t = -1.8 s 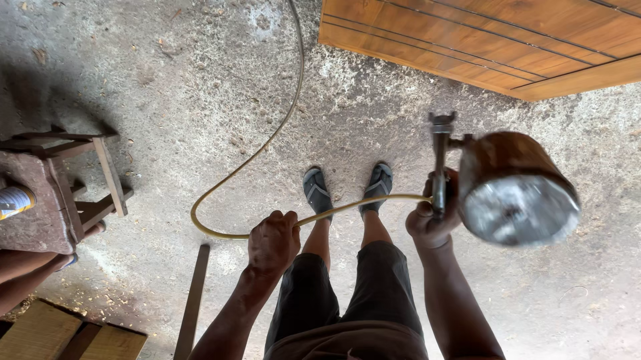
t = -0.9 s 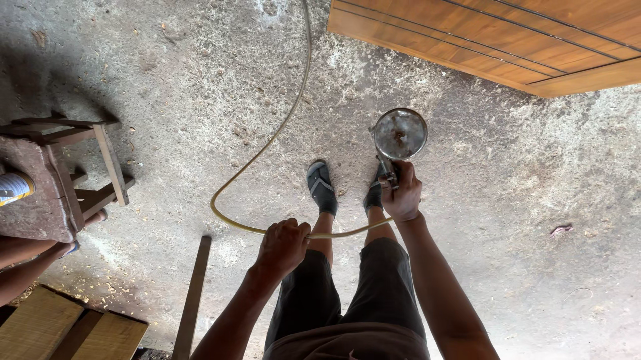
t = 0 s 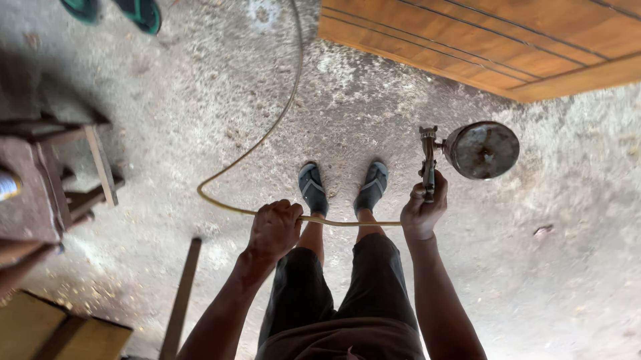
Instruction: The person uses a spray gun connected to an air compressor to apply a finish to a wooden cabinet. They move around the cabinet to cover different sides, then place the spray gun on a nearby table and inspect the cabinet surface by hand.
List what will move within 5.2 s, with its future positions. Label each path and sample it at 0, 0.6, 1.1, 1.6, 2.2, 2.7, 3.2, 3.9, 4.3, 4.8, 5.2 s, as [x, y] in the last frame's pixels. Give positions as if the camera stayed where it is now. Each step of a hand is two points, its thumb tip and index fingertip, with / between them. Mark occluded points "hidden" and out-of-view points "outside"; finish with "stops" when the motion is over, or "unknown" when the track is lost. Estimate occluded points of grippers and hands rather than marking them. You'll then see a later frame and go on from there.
metal spray gun with paint cup: [461, 154] [461, 102] [372, 112] [372, 131] [456, 127] [434, 133] [421, 131] [438, 116] [407, 118] [454, 128] [612, 129]
long yellowish air hose: [215, 202] [235, 241] [253, 243] [253, 245] [245, 243] [259, 236] [260, 222] [256, 212] [259, 205] [264, 207] [279, 239]
left hand: [303, 217]/[297, 219] [304, 232]/[301, 232] [325, 234]/[321, 233] [319, 235]/[318, 236] [333, 244]/[329, 236] [340, 236]/[339, 230] [340, 222]/[340, 217] [329, 210]/[330, 208] [334, 202]/[335, 204] [344, 215]/[340, 212] [387, 245]/[381, 231]
right hand: [423, 184]/[432, 168] [420, 146]/[430, 124] [375, 152]/[384, 142] [368, 170]/[378, 155] [434, 183]/[440, 156] [421, 186]/[426, 157] [408, 178]/[415, 156] [413, 164]/[419, 146] [392, 164]/[397, 142] [428, 175]/[431, 159] [557, 205]/[560, 186]

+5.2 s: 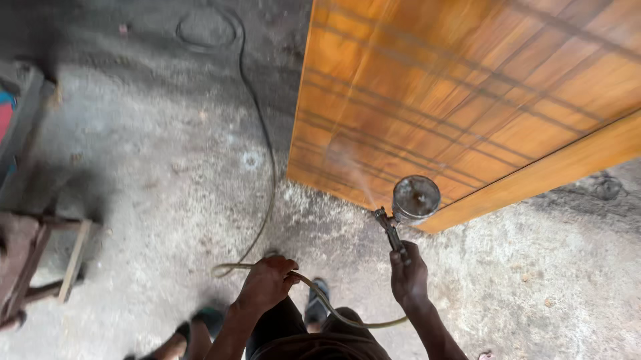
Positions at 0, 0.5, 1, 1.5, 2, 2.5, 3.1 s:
metal spray gun with paint cup: [407, 209] [508, 76] [426, 101] outside outside outside hidden
long yellowish air hose: [225, 267] [276, 179] [293, 163] [294, 109] [327, 115] [304, 80] outside
left hand: [299, 280]/[296, 270] [262, 178]/[258, 169] [284, 159]/[281, 149] [267, 95]/[267, 80] [302, 103]/[301, 82] [270, 59]/[265, 30] outside
right hand: [394, 251]/[398, 244] [433, 145]/[451, 135] [397, 155]/[410, 167] [497, 31]/[493, 67] outside outside unknown

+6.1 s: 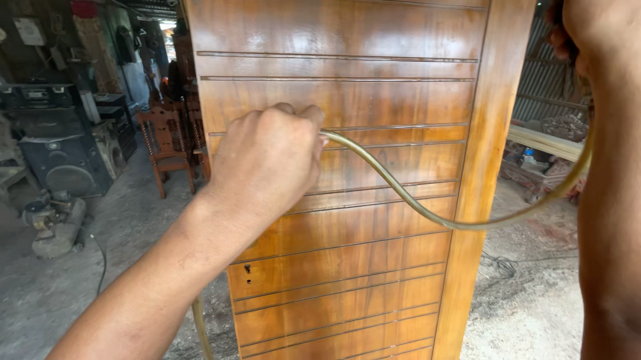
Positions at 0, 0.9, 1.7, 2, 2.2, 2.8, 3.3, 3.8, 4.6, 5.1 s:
metal spray gun with paint cup: hidden hidden outside outside outside outside outside outside outside [191, 324]
long yellowish air hose: [361, 152] [372, 234] outside outside outside outside outside outside outside outside
left hand: [316, 133]/[307, 129] [337, 238]/[323, 233] outside outside outside outside outside outside outside outside

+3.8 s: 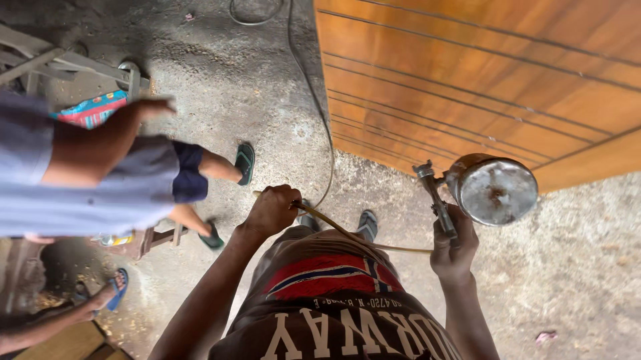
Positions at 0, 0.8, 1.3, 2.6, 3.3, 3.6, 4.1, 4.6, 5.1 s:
metal spray gun with paint cup: [471, 192] [324, 105] outside outside outside outside outside outside outside
long yellowish air hose: [317, 214] [156, 170] [121, 63] outside outside outside outside outside outside
left hand: [294, 207]/[296, 206] [148, 177]/[145, 161] [114, 69]/[110, 58] outside outside outside outside outside outside
right hand: [440, 232]/[441, 210] [296, 150]/[300, 137] [233, 49]/[239, 38] outside outside outside outside outside outside

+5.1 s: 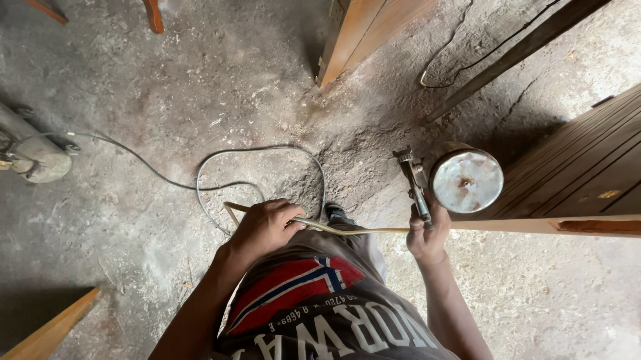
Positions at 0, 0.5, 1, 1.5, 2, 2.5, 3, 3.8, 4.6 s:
metal spray gun with paint cup: [448, 183] [459, 212] [459, 174] [463, 171] [485, 195] [458, 177] [577, 220] outside [466, 139]
long yellowish air hose: [317, 226] [309, 250] [345, 254] [374, 261] [382, 263] [383, 261] [384, 256] [382, 246] [378, 254]
left hand: [302, 226]/[299, 219] [293, 247]/[291, 240] [331, 259]/[328, 253] [359, 263]/[354, 255] [369, 264]/[364, 255] [371, 264]/[365, 256] [369, 259]/[364, 251] [367, 249]/[363, 241] [366, 250]/[363, 243]
right hand: [418, 221]/[422, 186] [422, 248]/[427, 212] [436, 215]/[433, 196] [450, 215]/[444, 192] [468, 235]/[458, 204] [448, 217]/[448, 201] [531, 266]/[509, 227] [597, 295]/[569, 239] [446, 183]/[454, 176]

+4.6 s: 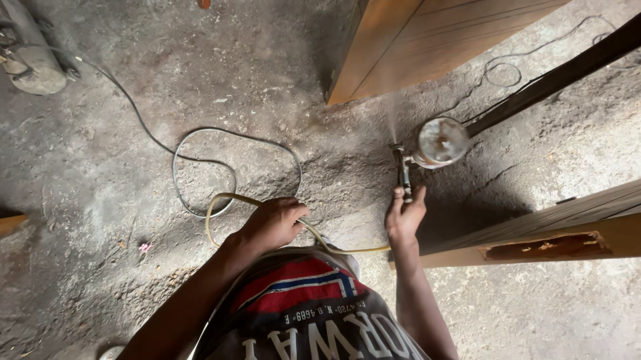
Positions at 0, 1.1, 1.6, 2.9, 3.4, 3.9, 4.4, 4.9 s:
metal spray gun with paint cup: [428, 152] [408, 180] [381, 168] [392, 164] [422, 189] [383, 169] [393, 159] [400, 169]
long yellowish air hose: [314, 232] [254, 150] [277, 143] [283, 152] [278, 149] [286, 153] [301, 143] [299, 142]
left hand: [303, 224]/[303, 217] [307, 187]/[305, 180] [311, 182]/[310, 176] [319, 191]/[318, 185] [315, 188]/[313, 182] [313, 189]/[312, 183] [320, 174]/[321, 169] [321, 167]/[321, 162]
right hand: [399, 186]/[408, 186] [379, 200]/[386, 186] [363, 191]/[369, 189] [369, 181]/[375, 180] [392, 208]/[406, 189] [363, 184]/[372, 179] [374, 177]/[376, 178] [384, 188]/[390, 175]

